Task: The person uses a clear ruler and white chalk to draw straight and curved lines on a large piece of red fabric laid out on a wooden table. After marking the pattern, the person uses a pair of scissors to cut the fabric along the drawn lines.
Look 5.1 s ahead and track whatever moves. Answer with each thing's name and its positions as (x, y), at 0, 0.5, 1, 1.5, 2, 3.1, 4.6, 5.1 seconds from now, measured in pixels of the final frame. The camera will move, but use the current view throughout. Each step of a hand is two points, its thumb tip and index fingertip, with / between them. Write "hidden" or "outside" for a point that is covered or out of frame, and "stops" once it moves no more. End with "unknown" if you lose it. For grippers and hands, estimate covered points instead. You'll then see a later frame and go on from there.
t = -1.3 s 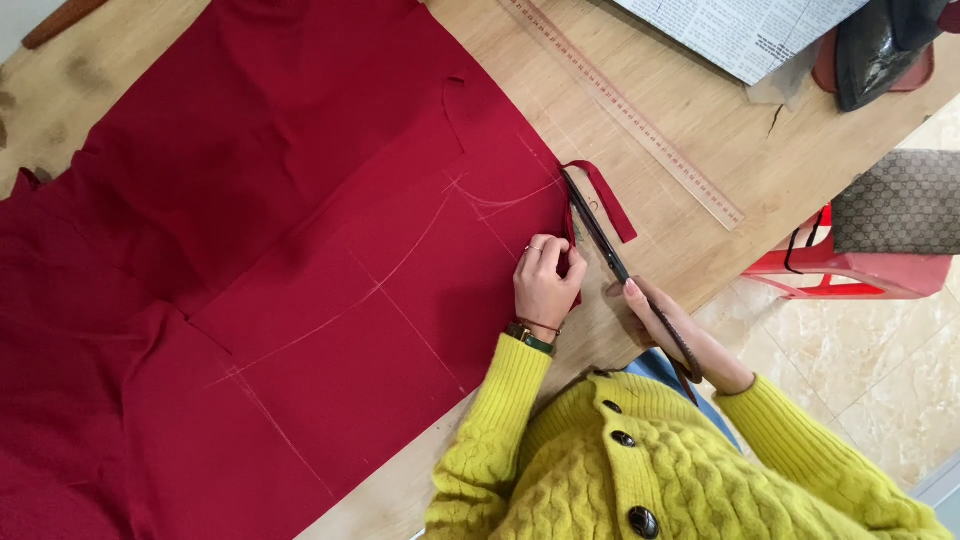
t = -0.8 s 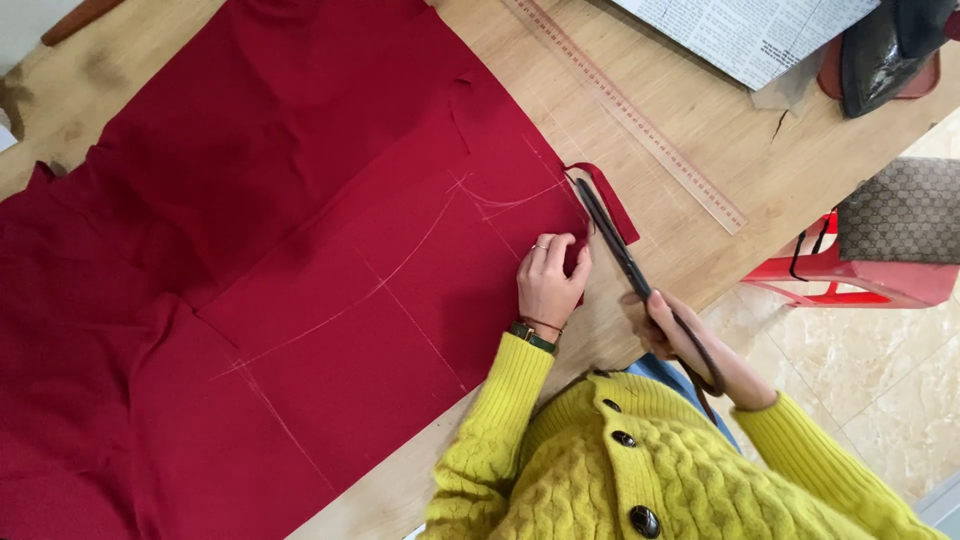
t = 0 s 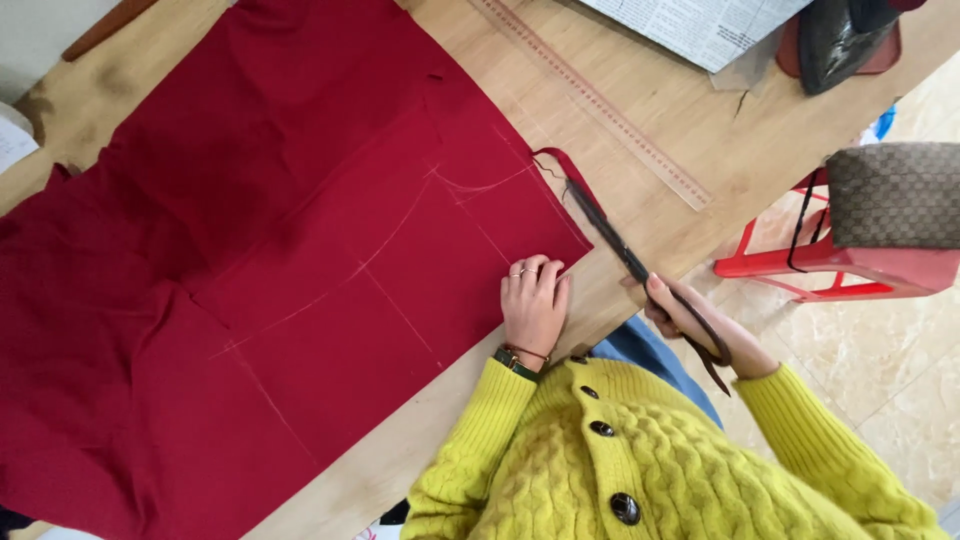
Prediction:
large black tailor's scissors: (642, 276) (680, 257) (683, 191) (656, 122) (636, 100) (666, 96) (653, 98) (648, 95)
large chalk-marked red fabric: (270, 247) (308, 242) (308, 242) (308, 242) (308, 242) (322, 244) stops
left hand: (565, 276)/(561, 267) (596, 265)/(588, 253) (586, 223)/(577, 208) (587, 221)/(573, 208) (589, 219)/(575, 209) (544, 183)/(538, 180) stops
right hand: (650, 268)/(652, 303) (683, 243)/(690, 292) (700, 189)/(668, 221) (673, 109)/(637, 158) (657, 95)/(622, 132) (697, 74)/(732, 98) (683, 79)/(658, 128) (673, 82)/(694, 113)

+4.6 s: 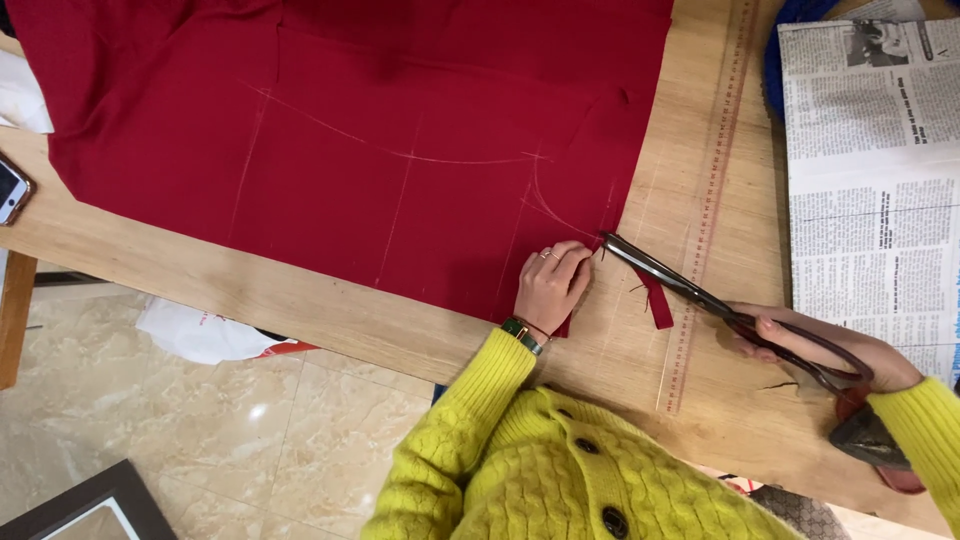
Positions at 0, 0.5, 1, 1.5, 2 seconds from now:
right hand: (753, 326)/(697, 329) (742, 321)/(728, 354) (726, 313)/(709, 344) (758, 326)/(730, 353) (744, 334)/(702, 357)

